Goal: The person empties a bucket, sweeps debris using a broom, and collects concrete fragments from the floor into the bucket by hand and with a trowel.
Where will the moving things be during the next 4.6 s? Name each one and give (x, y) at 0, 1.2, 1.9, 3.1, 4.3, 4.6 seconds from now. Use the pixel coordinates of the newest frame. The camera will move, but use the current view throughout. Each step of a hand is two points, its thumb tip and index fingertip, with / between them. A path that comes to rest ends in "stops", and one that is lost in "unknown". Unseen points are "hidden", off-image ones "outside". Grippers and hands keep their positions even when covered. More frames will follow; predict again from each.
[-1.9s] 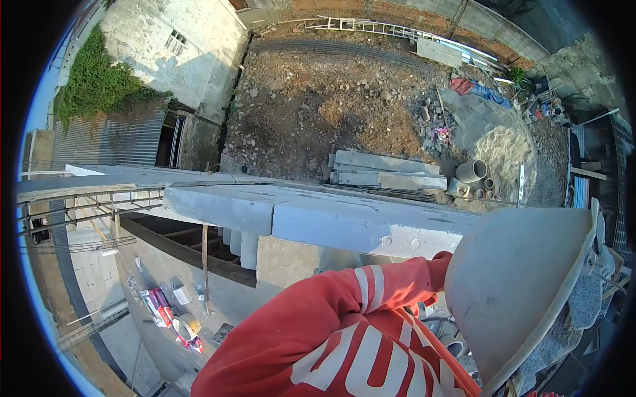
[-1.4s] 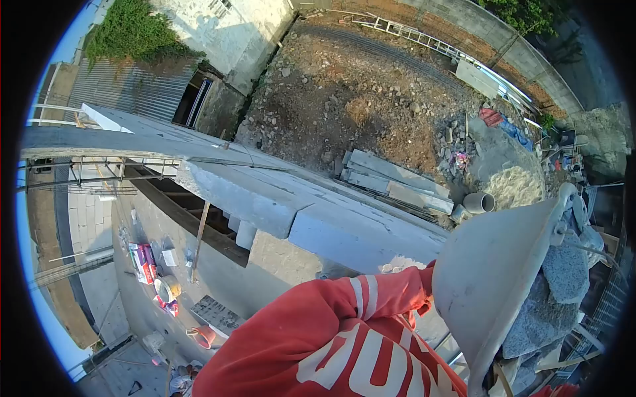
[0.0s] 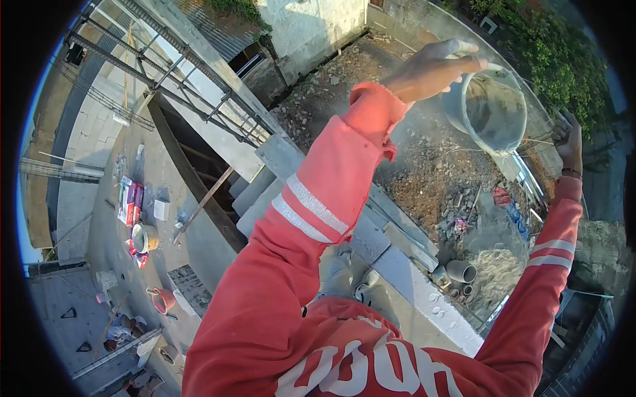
grey cement-stained bucket: (487, 109) (418, 323) (156, 318) (112, 251) (103, 199) (88, 186)
left hand: (486, 68)/(472, 50) (271, 340)/(271, 334) (188, 326)/(171, 319) (109, 262)/(112, 264) (102, 207)/(103, 209) (88, 191)/(89, 195)

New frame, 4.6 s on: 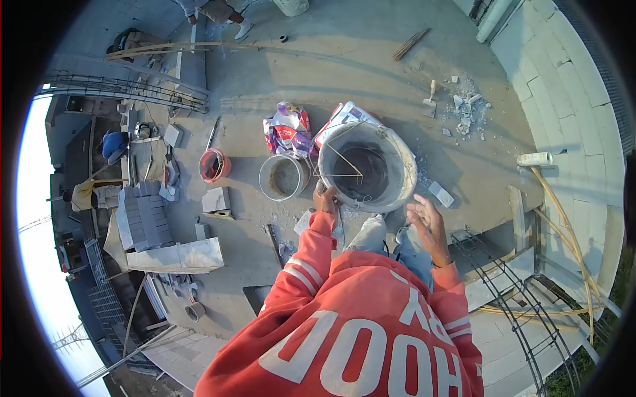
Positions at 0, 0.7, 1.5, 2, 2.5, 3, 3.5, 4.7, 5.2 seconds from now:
grey cement-stained bucket: (367, 169) (395, 189) (390, 170) (371, 176) (396, 158) (392, 148) (463, 77) (386, 46) (410, 42)
tangled white string: hidden hidden (414, 195) (530, 233) (466, 245) (520, 193) (474, 56) hidden hidden
left hand: (335, 190)/(332, 176) (380, 192)/(378, 197) (378, 188)/(373, 185) (351, 189)/(347, 192) (359, 177)/(357, 169) (362, 152)/(359, 157) (443, 83)/(439, 80) (394, 54)/(394, 56) (424, 41)/(426, 47)
right hand: (410, 212)/(415, 197) (452, 174)/(450, 181) (459, 174)/(456, 186) unknown

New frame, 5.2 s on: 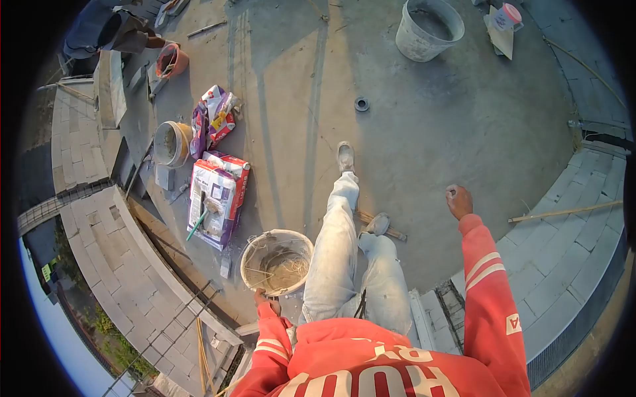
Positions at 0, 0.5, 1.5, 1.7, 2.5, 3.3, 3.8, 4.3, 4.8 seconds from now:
grey cement-stained bucket: (278, 263) (313, 228) (374, 245) (393, 247) (403, 247) (418, 255) (431, 250) (440, 245) (452, 248)
stick broom: (383, 227) (383, 227) (383, 227) (383, 227) (383, 227) (383, 227) (383, 227) (383, 227) (349, 239)
tangled white string: hidden (323, 217) (369, 232) (389, 234) hidden hidden hidden hidden hidden
short grey pipe fitting: (362, 104) (362, 104) (382, 252) (404, 254) (420, 242) (443, 236) (459, 211) (466, 197) (471, 198)
thin metal wire: (318, 107) (318, 107) (318, 107) (318, 107) (331, 143) (413, 284) (443, 274) (457, 260) (474, 261)
left hand: (262, 289)/(262, 286) (304, 250)/(302, 249) (388, 266)/(382, 266) (404, 265)/(399, 265) (417, 260)/(416, 260) (432, 267)/(434, 265) (446, 258)/(447, 252) (456, 249)/(458, 245) (468, 249)/(467, 246)
right hand: (448, 192)/(449, 190) (368, 122)/(365, 118) (349, 160)/(344, 154) (326, 151)/(327, 143) (346, 163)/(348, 158) (373, 182)/(369, 183) (332, 225)/(329, 228) (384, 224)/(374, 226) (366, 244)/(354, 246)

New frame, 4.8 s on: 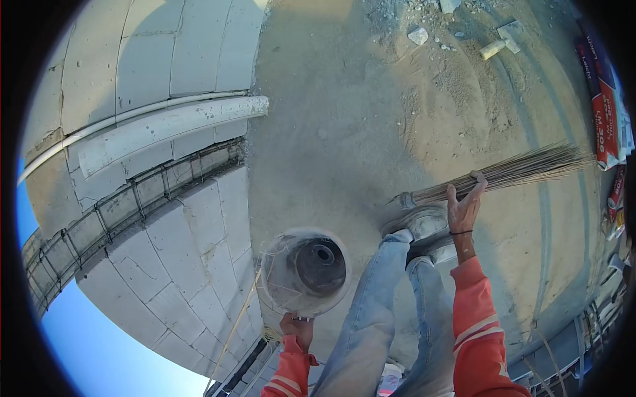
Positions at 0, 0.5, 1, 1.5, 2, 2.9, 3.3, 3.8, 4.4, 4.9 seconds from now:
grey cement-stained bucket: (306, 272) (323, 307) (329, 305) (329, 279) (315, 263) (356, 174) (397, 79) outside outside hidden
stick broom: (492, 177) (420, 196) (447, 137) (326, 127) (410, 75) (567, 78) (552, 54) hidden hidden hidden
short grey pipe fitting: (323, 255) (336, 297) (343, 290) (335, 263) (324, 244) (377, 158) (425, 74) outside (538, 3) hidden
thin metal wire: (260, 273) (278, 321) (281, 320) (274, 297) (261, 273) (292, 124) outside hidden hidden hidden
left hand: (295, 313)/(296, 300) (314, 344)/(315, 336) (321, 343)/(324, 335) (318, 324)/(321, 316) (304, 306)/(310, 297) (332, 238)/(328, 226) (374, 128)/(365, 134) outside unknown
right hand: (454, 183)/(477, 170) (464, 244)/(468, 214) (486, 199)/(489, 167) (337, 179)/(339, 151) (413, 120)/(427, 105) (569, 94)/(579, 91) (587, 90)/(590, 70) unknown

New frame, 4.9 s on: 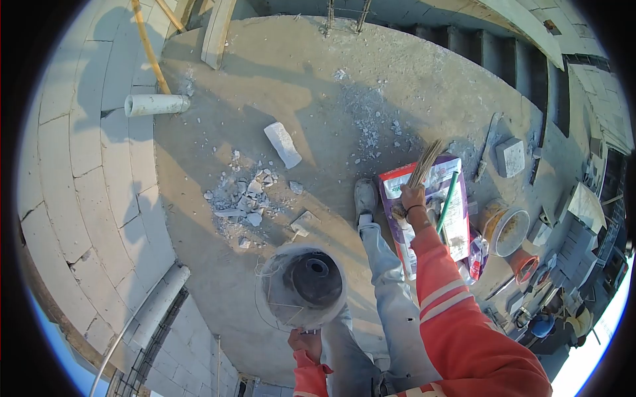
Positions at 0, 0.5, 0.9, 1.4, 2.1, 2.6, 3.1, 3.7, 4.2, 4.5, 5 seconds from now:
grey cement-stained bucket: (303, 288) (299, 295) (299, 294) (298, 287) (308, 290) (304, 289) (306, 286) (309, 266) (313, 262) (317, 261) (321, 264)
stick broom: (423, 169) (402, 162) (448, 138) (441, 142) (384, 162) (429, 150) (441, 149) (453, 127) (406, 104) (377, 135) (378, 169)
short grey pipe fitting: (316, 268) (308, 284) (312, 280) (310, 271) (317, 275) (312, 274) (315, 273) (319, 252) (323, 248) (325, 249) (330, 251)
thin metal wire: (257, 296) (256, 306) (256, 299) (253, 294) (266, 303) (264, 302) (263, 299) (262, 279) (264, 275) (269, 279) (275, 282)
left hand: (299, 329)/(297, 317) (297, 334)/(296, 328) (295, 332)/(293, 325) (296, 326)/(293, 319) (307, 329)/(306, 322) (303, 327)/(302, 319) (306, 323)/(303, 317) (307, 307)/(305, 301) (311, 303)/(309, 299) (316, 303)/(313, 297) (320, 303)/(318, 297)
right hand: (401, 186)/(416, 187) (389, 197)/(408, 187) (467, 180)/(471, 159) (458, 143)/(458, 136) (433, 153)/(424, 145) (465, 139)/(455, 128) (471, 164)/(473, 157) (456, 170)/(463, 155) (436, 161)/(438, 135) (424, 174)/(415, 152) (426, 202)/(415, 179)

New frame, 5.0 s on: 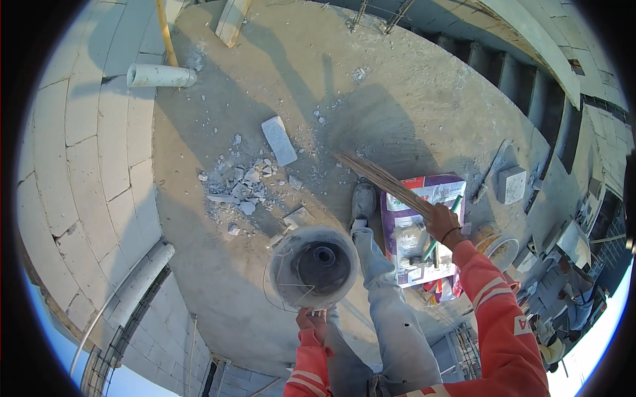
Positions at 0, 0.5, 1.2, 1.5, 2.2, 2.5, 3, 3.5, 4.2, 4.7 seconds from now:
grey cement-stained bucket: (314, 268) (309, 263) (310, 267) (303, 274) (250, 296) (237, 288) (239, 274) (242, 273) (226, 268) (225, 262)
stick broom: (388, 184) (449, 175) (335, 153) (345, 183) (281, 252) (261, 255) (307, 226) (276, 252) stops
short grey pipe fitting: (324, 256) (319, 249) (318, 254) (309, 262) (253, 288) (240, 282) (241, 261) (242, 259) (233, 269) (230, 261)
thin metal wire: (265, 281) (260, 271) (264, 283) (258, 295) (219, 309) (211, 305) (222, 297) (235, 296) hidden hidden
long narrow concrete fragment: (223, 198) (223, 198) (223, 198) (223, 198) (223, 198) (223, 198) (223, 198) (223, 198) (212, 270) (234, 257)
left hand: (309, 307)/(307, 300) (304, 301)/(302, 295) (307, 304)/(305, 298) (300, 313)/(299, 306) (250, 327)/(249, 318) (239, 316)/(237, 310) (251, 294)/(252, 291) (241, 294)/(242, 292) (204, 273)/(204, 270) (200, 261)/(199, 261)
right hand: (427, 222)/(421, 198) (457, 212)/(457, 196) (383, 187)/(373, 165) (364, 234)/(371, 210) (315, 273)/(320, 253) (308, 278)/(313, 264) (341, 248)/(338, 236) (230, 212)/(213, 207) (217, 276)/(206, 268) (261, 175)/(269, 167)

